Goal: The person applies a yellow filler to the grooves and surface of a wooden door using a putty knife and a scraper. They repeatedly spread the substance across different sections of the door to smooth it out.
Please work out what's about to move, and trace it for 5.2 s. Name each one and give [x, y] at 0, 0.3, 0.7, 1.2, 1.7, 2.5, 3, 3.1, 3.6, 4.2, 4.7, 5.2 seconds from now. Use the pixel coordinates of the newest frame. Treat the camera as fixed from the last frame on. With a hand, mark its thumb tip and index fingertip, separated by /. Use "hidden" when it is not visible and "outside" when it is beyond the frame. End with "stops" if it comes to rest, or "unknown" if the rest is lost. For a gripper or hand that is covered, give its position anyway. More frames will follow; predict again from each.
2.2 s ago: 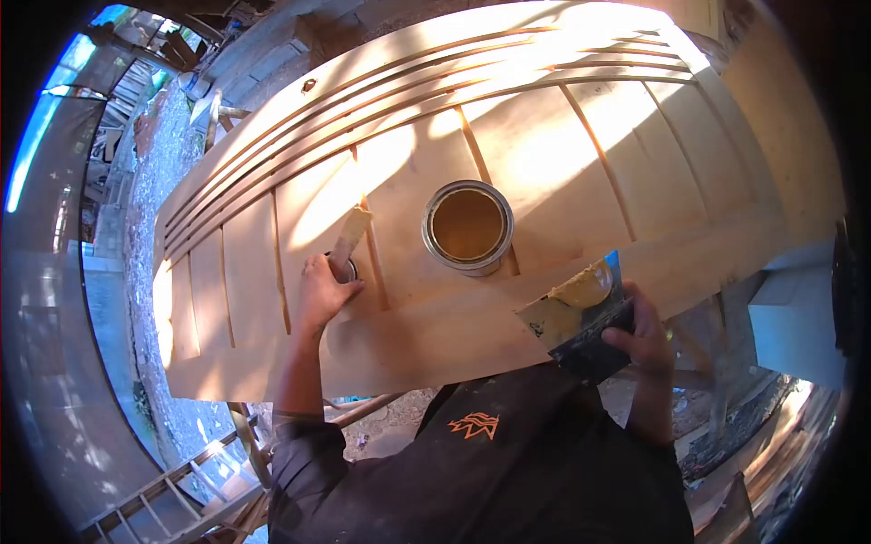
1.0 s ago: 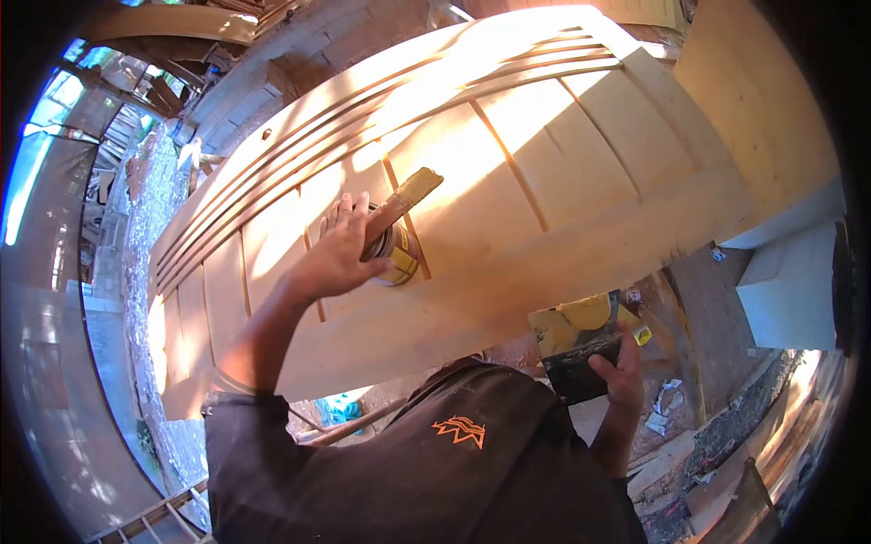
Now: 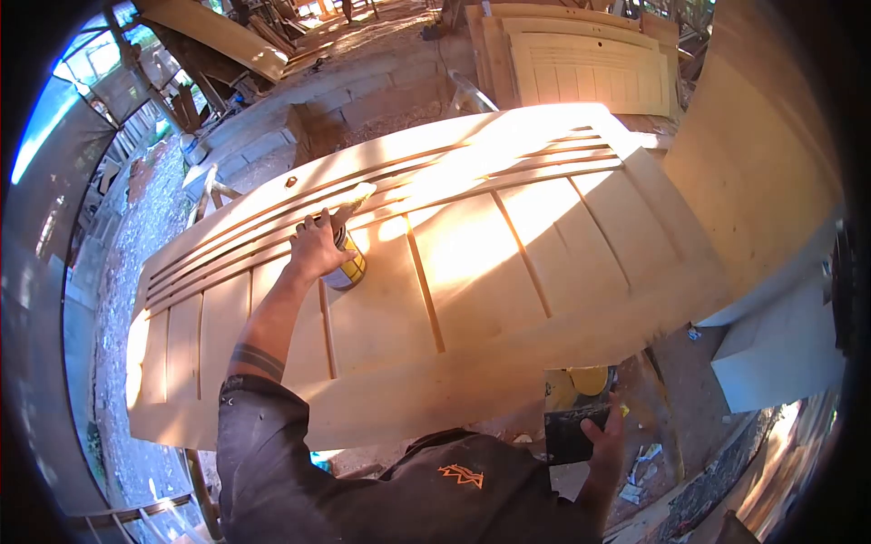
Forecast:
yellow filler can: [342, 264] [334, 257] [334, 257] [334, 257] [334, 257] [334, 257] [324, 255] [307, 266] [271, 294] stops
round metal can lid: [324, 241] [322, 239] [322, 239] [322, 239] [322, 239] [322, 239] [308, 242] [290, 250] [248, 279] stops
flat wooden stirring stick: [346, 211] [336, 226] [384, 214] [435, 279] [393, 269] [322, 253] [311, 257] [293, 265] [253, 295] stops
black flat scraper: [576, 434] [577, 432] [588, 443] [593, 469] [571, 465] [549, 433] [523, 409] [526, 408] [500, 384] [493, 370] [452, 334] [516, 356]
filler-smeared metal scraper: [578, 386] [584, 382] [596, 394] [609, 423] [595, 414] [571, 383] [539, 356] [540, 355] [512, 331] [541, 325] [576, 325] [581, 335]
left hand: [353, 258]/[321, 207] [413, 265]/[381, 218] [525, 406]/[520, 375] [424, 290]/[446, 261] [427, 245]/[442, 233] [327, 293]/[298, 242] [340, 262]/[293, 241] [321, 270]/[276, 252] [268, 341]/[245, 332] [486, 394]/[489, 375] [456, 356]/[460, 332] [503, 376]/[525, 344]
right hand: [583, 426]/[603, 390] [586, 421]/[606, 387] [597, 435]/[613, 400] [604, 462]/[624, 431] [585, 456]/[610, 432] [560, 420]/[590, 395] [531, 396]/[560, 368] [533, 395]/[560, 367] [514, 370]/[532, 343] [527, 357]/[551, 334] [573, 352]/[588, 334] [577, 363]/[590, 347]

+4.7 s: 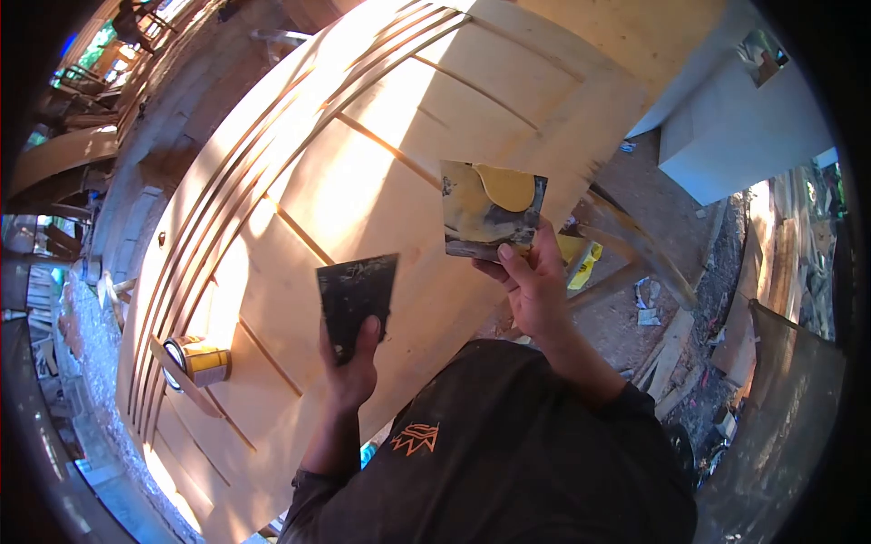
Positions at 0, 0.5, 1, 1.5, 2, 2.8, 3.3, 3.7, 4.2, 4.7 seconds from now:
black flat scraper: [357, 302] [435, 291] [505, 288] [435, 290] [416, 275] [251, 227] [246, 233] [342, 325] [411, 276] [392, 228]
filler-smeared metal scraper: [491, 211] [503, 221] [515, 230] [543, 239] [537, 256] [569, 282] [576, 288] [607, 276] [630, 280] [614, 227]
left hand: [374, 323]/[365, 292] [436, 317]/[434, 276] [488, 331]/[507, 293] [433, 312]/[431, 290] [409, 275]/[416, 272] [244, 240]/[256, 220] [249, 239]/[248, 225] [325, 336]/[351, 310] [398, 296]/[413, 265] [377, 254]/[395, 228]
right hand: [505, 245]/[513, 213] [516, 256]/[522, 228] [524, 274]/[529, 245] [549, 275]/[558, 242] [545, 289]/[554, 248] [577, 321]/[586, 281] [587, 324]/[596, 285] [621, 310]/[623, 274] [646, 310]/[643, 278] [634, 257]/[629, 228]

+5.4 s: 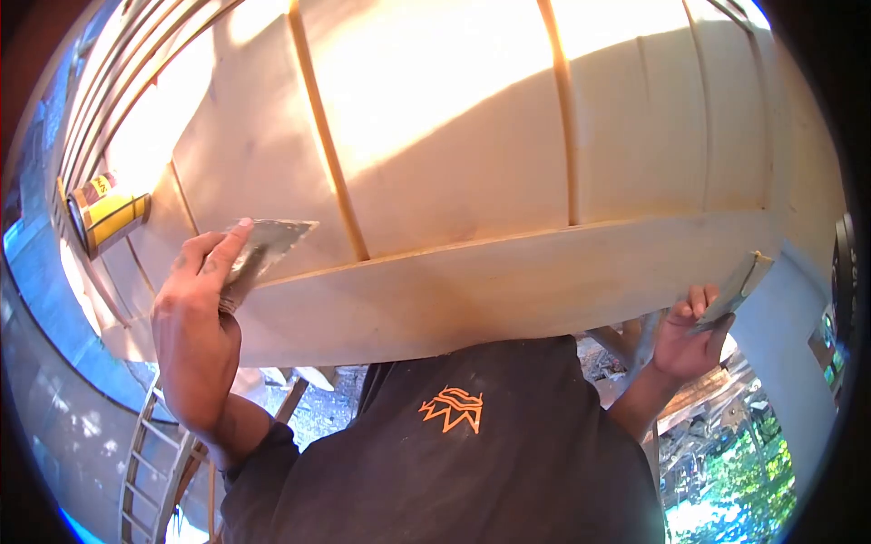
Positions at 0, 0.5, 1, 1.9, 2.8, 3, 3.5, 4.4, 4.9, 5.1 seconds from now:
black flat scraper: [265, 256] [223, 349] [552, 313] hidden [639, 337] [449, 409] [644, 313] [194, 345] [188, 339] [216, 371]
filler-smeared metal scraper: [736, 288] [699, 271] [692, 382] [631, 456] [676, 412] [664, 411] [620, 437] [419, 397] [420, 399] [409, 412]
left hand: [211, 302]/[245, 223] [232, 366]/[217, 336] [551, 337]/[541, 300] [782, 181]/[780, 173] [626, 346]/[637, 342] [440, 424]/[453, 397] [642, 307]/[655, 312] [193, 359]/[191, 345] [190, 352]/[181, 330] [307, 440]/[323, 429]
right hand: [732, 323]/[728, 284] [704, 313]/[700, 285] [687, 409]/[695, 392] [620, 473]/[627, 462] [667, 430]/[676, 417] [657, 430]/[666, 415] [620, 457]/[630, 438] [462, 429]/[444, 397] [465, 425]/[444, 390] [463, 430]/[432, 401]

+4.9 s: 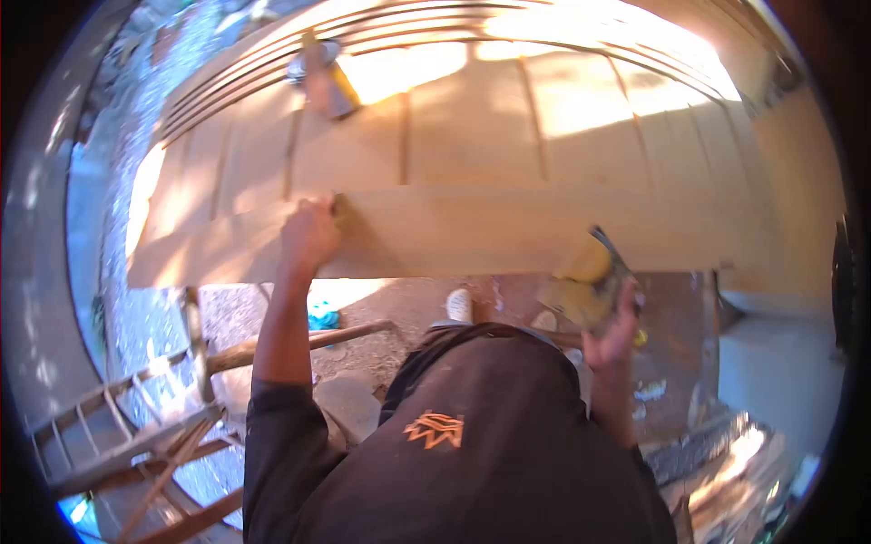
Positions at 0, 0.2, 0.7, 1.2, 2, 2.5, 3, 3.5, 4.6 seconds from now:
black flat scraper: [335, 208] [382, 217] [586, 269] [509, 299] [331, 309] [337, 321] [357, 267] [374, 287] [554, 221]
filler-smeared metal scraper: [587, 282] [593, 263] [602, 264] [585, 257] [586, 212] [593, 206] [555, 187] [585, 201] [612, 180]
left hand: [327, 219]/[331, 198] [488, 285]/[519, 265] [572, 288]/[607, 272] [503, 323]/[508, 280] [333, 320]/[313, 301] [338, 333]/[318, 318] [383, 285]/[359, 261] [384, 309]/[362, 271] [576, 237]/[558, 200]
right hand: [632, 284]/[609, 261] [640, 260]/[613, 243] [630, 253]/[614, 266] [617, 238]/[598, 237] [614, 199]/[590, 191] [615, 196]/[594, 188] [573, 157]/[547, 160] [602, 169]/[580, 173] [629, 150]/[609, 156]

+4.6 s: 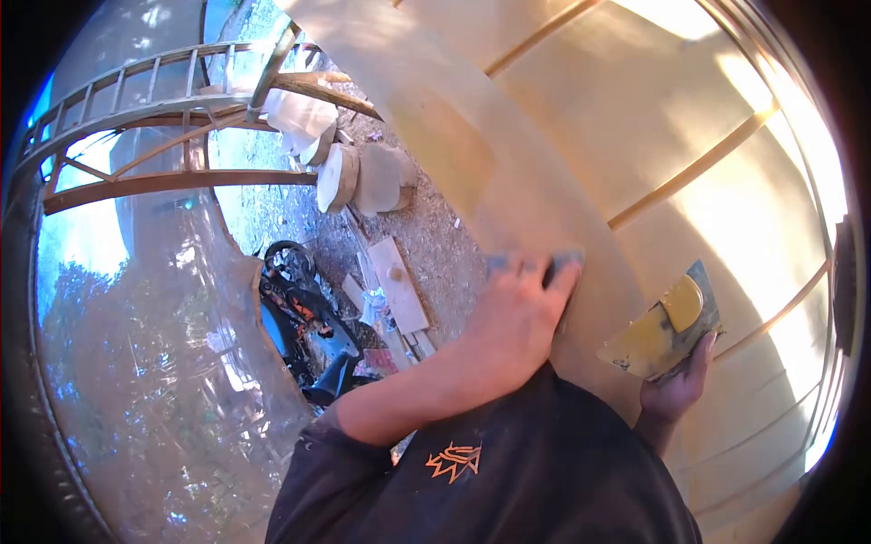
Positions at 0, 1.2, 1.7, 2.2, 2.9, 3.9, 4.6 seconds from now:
black flat scraper: [542, 267] [485, 101] [409, 50] [586, 282] [464, 95] [490, 256] [573, 333]
filler-smeared metal scraper: [664, 324] [702, 352] [702, 360] [699, 362] [703, 361] [656, 320] [656, 331]
left hand: [536, 304]/[575, 260] [473, 119]/[492, 85] [390, 70]/[424, 39] [545, 287]/[593, 261] [456, 115]/[480, 72] [485, 287]/[495, 241] [537, 363]/[578, 363]
right hand: [710, 340]/[695, 308] [732, 379]/[727, 345] [732, 391]/[730, 356] [728, 390]/[725, 359] [730, 389]/[726, 360] [707, 337]/[691, 307] [704, 340]/[683, 313]

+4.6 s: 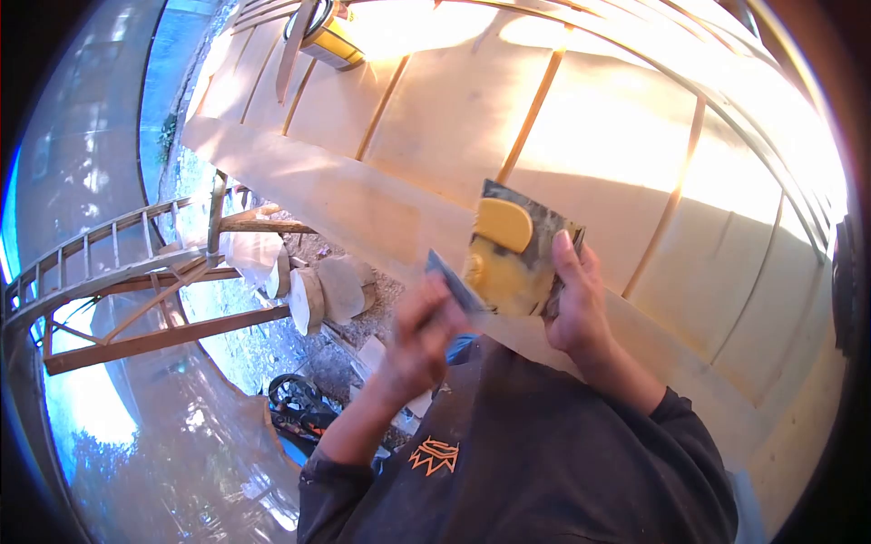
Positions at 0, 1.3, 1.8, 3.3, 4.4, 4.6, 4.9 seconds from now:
black flat scraper: [455, 288] [448, 373] [404, 324] [312, 171] [299, 197] [360, 216] [506, 292]
filler-smeared metal scraper: [521, 252] [503, 284] [515, 278] [627, 292] stops
left hand: [450, 327]/[463, 303] [444, 399]/[463, 414] [393, 350]/[414, 311] [304, 186]/[318, 156] [296, 208]/[310, 178] [348, 236]/[373, 204] [481, 314]/[509, 275]
right hand: [567, 230]/[535, 226] [536, 238]/[501, 249] [551, 247]/[526, 250] [663, 305]/[654, 295] [645, 318]/[667, 301] [642, 313]/[674, 294] [658, 305]/[682, 293]

